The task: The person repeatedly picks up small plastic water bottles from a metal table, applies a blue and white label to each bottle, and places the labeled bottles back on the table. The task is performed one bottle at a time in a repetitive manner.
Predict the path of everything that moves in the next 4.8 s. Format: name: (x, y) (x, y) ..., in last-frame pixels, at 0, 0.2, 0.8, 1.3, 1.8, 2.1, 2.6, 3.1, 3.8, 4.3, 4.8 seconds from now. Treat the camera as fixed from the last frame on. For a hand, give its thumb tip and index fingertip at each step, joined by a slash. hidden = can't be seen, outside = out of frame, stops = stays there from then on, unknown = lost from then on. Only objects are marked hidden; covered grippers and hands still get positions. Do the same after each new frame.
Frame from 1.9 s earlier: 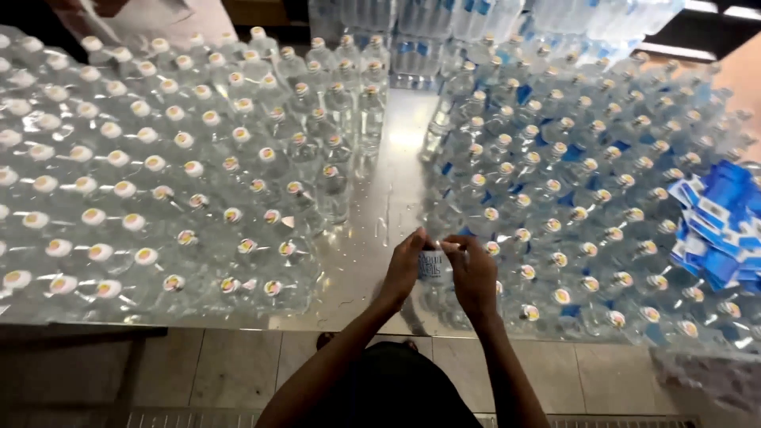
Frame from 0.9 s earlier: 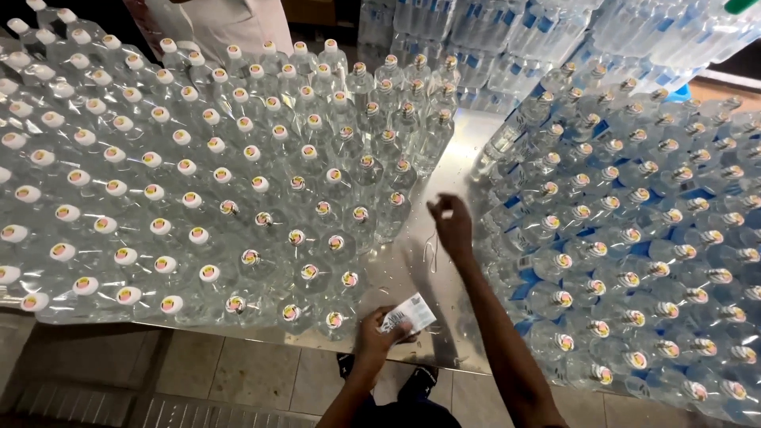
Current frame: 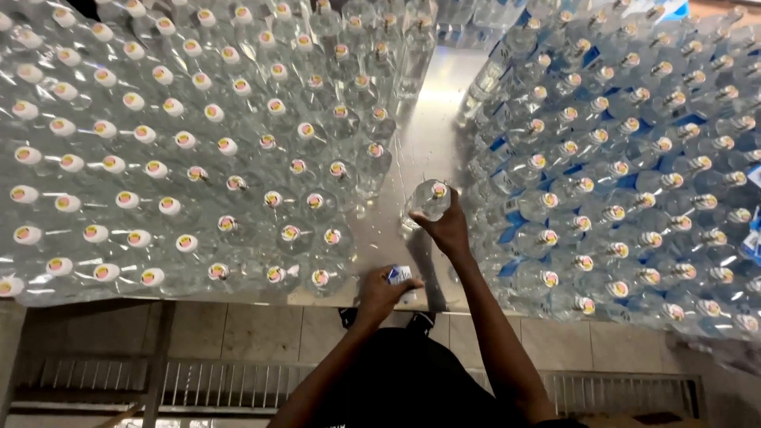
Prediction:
blue and white sleeve label: (400, 275) (418, 276) (446, 292) (451, 283) (463, 243) (451, 229) (452, 228) (448, 233) (442, 238) (443, 238) (437, 239)
clear plastic water bottle: (428, 202) (436, 234) stops
left hand: (425, 284)/(406, 287) (446, 283)/(417, 286) (472, 304)/(442, 284) (422, 271)/(429, 277) (457, 236)/(443, 212) (451, 210)/(440, 209) (441, 210)/(441, 209) (429, 226)/(432, 211) (419, 226)/(426, 211) (416, 230)/(418, 227) (418, 231)/(418, 229)
right hand: (411, 216)/(443, 188) (425, 252)/(457, 229) (454, 288)/(453, 273) (457, 285)/(461, 259) (483, 254)/(487, 229) (471, 232)/(467, 221) (464, 232)/(463, 216) (461, 241)/(463, 219) (460, 246)/(464, 221) (461, 240)/(466, 218) (439, 238)/(448, 221)

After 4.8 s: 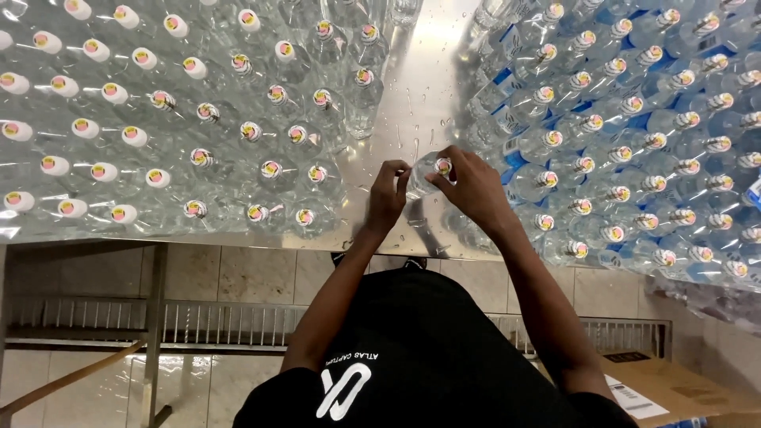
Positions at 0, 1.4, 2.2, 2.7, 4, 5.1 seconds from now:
clear plastic water bottle: (430, 175) outside outside stops
blue and white sleeve label: hidden hidden hidden outside (393, 223) (384, 246)
left hand: (408, 171)/(408, 169) (365, 254)/(365, 244) (411, 251)/(409, 248) (439, 270)/(436, 270) (392, 179)/(401, 215) (384, 251)/(383, 235)
right hand: (430, 178)/(440, 160) outside outside outside (384, 231)/(398, 242) outside

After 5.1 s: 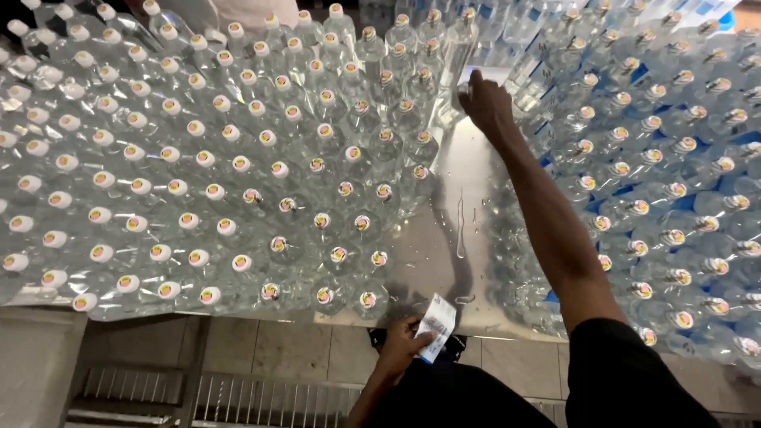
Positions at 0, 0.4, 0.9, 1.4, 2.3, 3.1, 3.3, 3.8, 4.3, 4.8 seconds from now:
blue and white sleeve label: (435, 327) (451, 328) (478, 315) (485, 308) (509, 285) (508, 272) (505, 274) (504, 265) (506, 268) (503, 273)
clear plastic water bottle: (457, 62) (473, 228) (495, 274) (498, 282) stops
left hand: (436, 333)/(433, 315) (454, 330)/(453, 321) (483, 312)/(467, 316) (495, 306)/(465, 310) (488, 276)/(487, 257) (483, 250)/(493, 244) (487, 256)/(496, 248) (489, 254)/(499, 248) (496, 259)/(500, 246) (490, 257)/(498, 246)
right hand: (462, 93)/(471, 87) (485, 207)/(495, 208) (492, 275)/(511, 254) (505, 310)/(499, 326) (530, 291)/(523, 284) (514, 282)/(506, 279) (516, 289)/(512, 287) (518, 270)/(513, 253) stops

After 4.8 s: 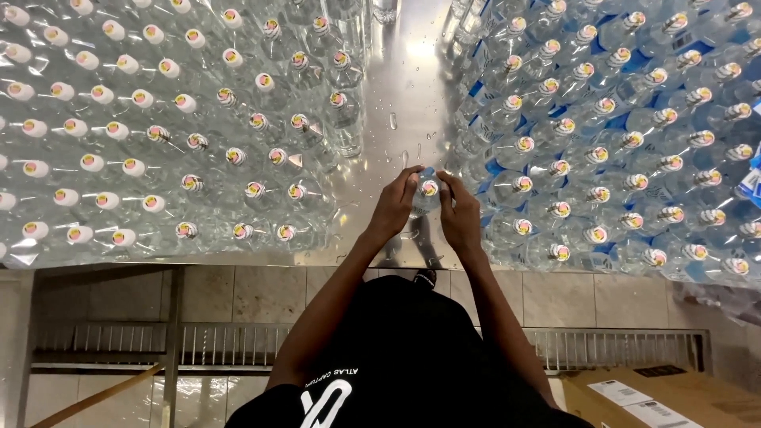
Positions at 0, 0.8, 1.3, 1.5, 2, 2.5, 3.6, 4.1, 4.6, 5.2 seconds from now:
blue and white sleeve label: (427, 190) (424, 198) (422, 198) (421, 198) (421, 199) (411, 194) hidden hidden hidden hidden
clear plastic water bottle: (426, 196) (424, 196) (423, 196) (423, 196) (422, 197) (415, 193) outside stops
left hand: (414, 176)/(426, 166) (400, 177)/(420, 171) (402, 178)/(417, 174) (396, 186)/(407, 180) (396, 185)/(400, 185) (390, 180)/(395, 180) (372, 254)/(370, 242) (443, 218)/(492, 215) unknown
right hand: (445, 185)/(438, 169) (444, 196)/(446, 171) (443, 204)/(444, 180) (444, 204)/(445, 179) (443, 210)/(452, 180) (413, 192)/(419, 175) outside outside outside outside

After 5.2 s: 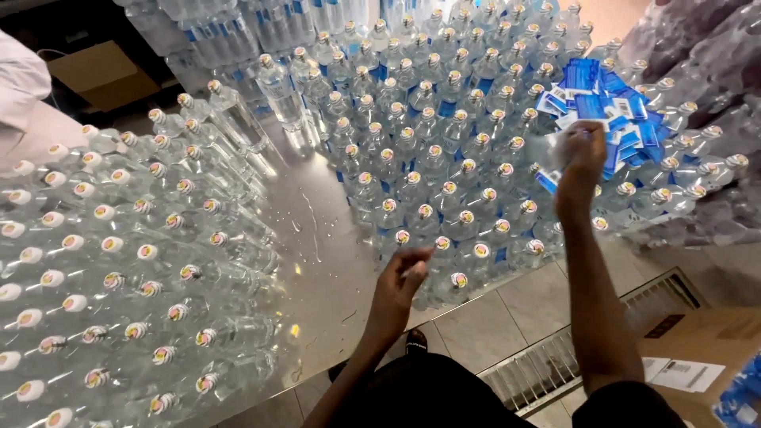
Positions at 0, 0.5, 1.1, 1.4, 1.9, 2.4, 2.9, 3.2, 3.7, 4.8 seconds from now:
blue and white sleeve label: (559, 149) (358, 267) (322, 312) (300, 329) (319, 371) (307, 347) (299, 322) (299, 305) (318, 312) (319, 253)
clear plastic water bottle: (237, 117) (237, 117) (237, 117) (237, 117) (236, 111) (279, 200) (311, 261) stops
left hand: (424, 266)/(428, 256) (348, 249)/(360, 262) (310, 306)/(300, 281) (295, 328)/(290, 308) (317, 370)/(321, 369) (307, 346)/(313, 342) (305, 316)/(302, 320) (303, 305)/(293, 323) (303, 311)/(310, 307) (306, 248)/(301, 231)
right hand: (569, 141)/(569, 132) (360, 254)/(367, 254) (296, 277)/(318, 280) (259, 269)/(276, 264) (219, 117)/(231, 73) (262, 202)/(276, 165) (296, 285)/(306, 235) (316, 295)/(328, 298) (332, 304)/(327, 291) (333, 260)/(334, 239)

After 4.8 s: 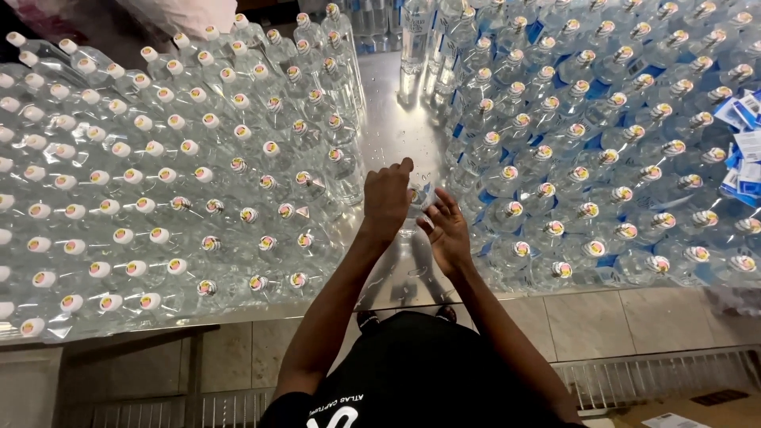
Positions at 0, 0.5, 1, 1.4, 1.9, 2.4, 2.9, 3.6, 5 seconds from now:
blue and white sleeve label: (420, 200) (420, 193) (411, 201) (411, 204) (410, 208) (408, 206) (408, 116) hidden hidden
clear plastic water bottle: (410, 207) (412, 207) (411, 207) (411, 206) (410, 208) (408, 204) (409, 111) (426, 52) (426, 52)
left hand: (408, 192)/(410, 174) (406, 186)/(413, 179) (395, 208)/(401, 180) (392, 212)/(397, 186) (391, 208)/(393, 205) (393, 208)/(391, 205) (396, 241)/(392, 227) (395, 300)/(397, 294) (529, 218)/(520, 200)
right hand: (433, 210)/(438, 192) (433, 188)/(431, 176) (429, 208)/(425, 187) (431, 209)/(429, 190) (430, 211)/(428, 191) (405, 219)/(410, 185) (407, 109)/(420, 77) (552, 53)/(556, 32) (583, 190)/(572, 181)

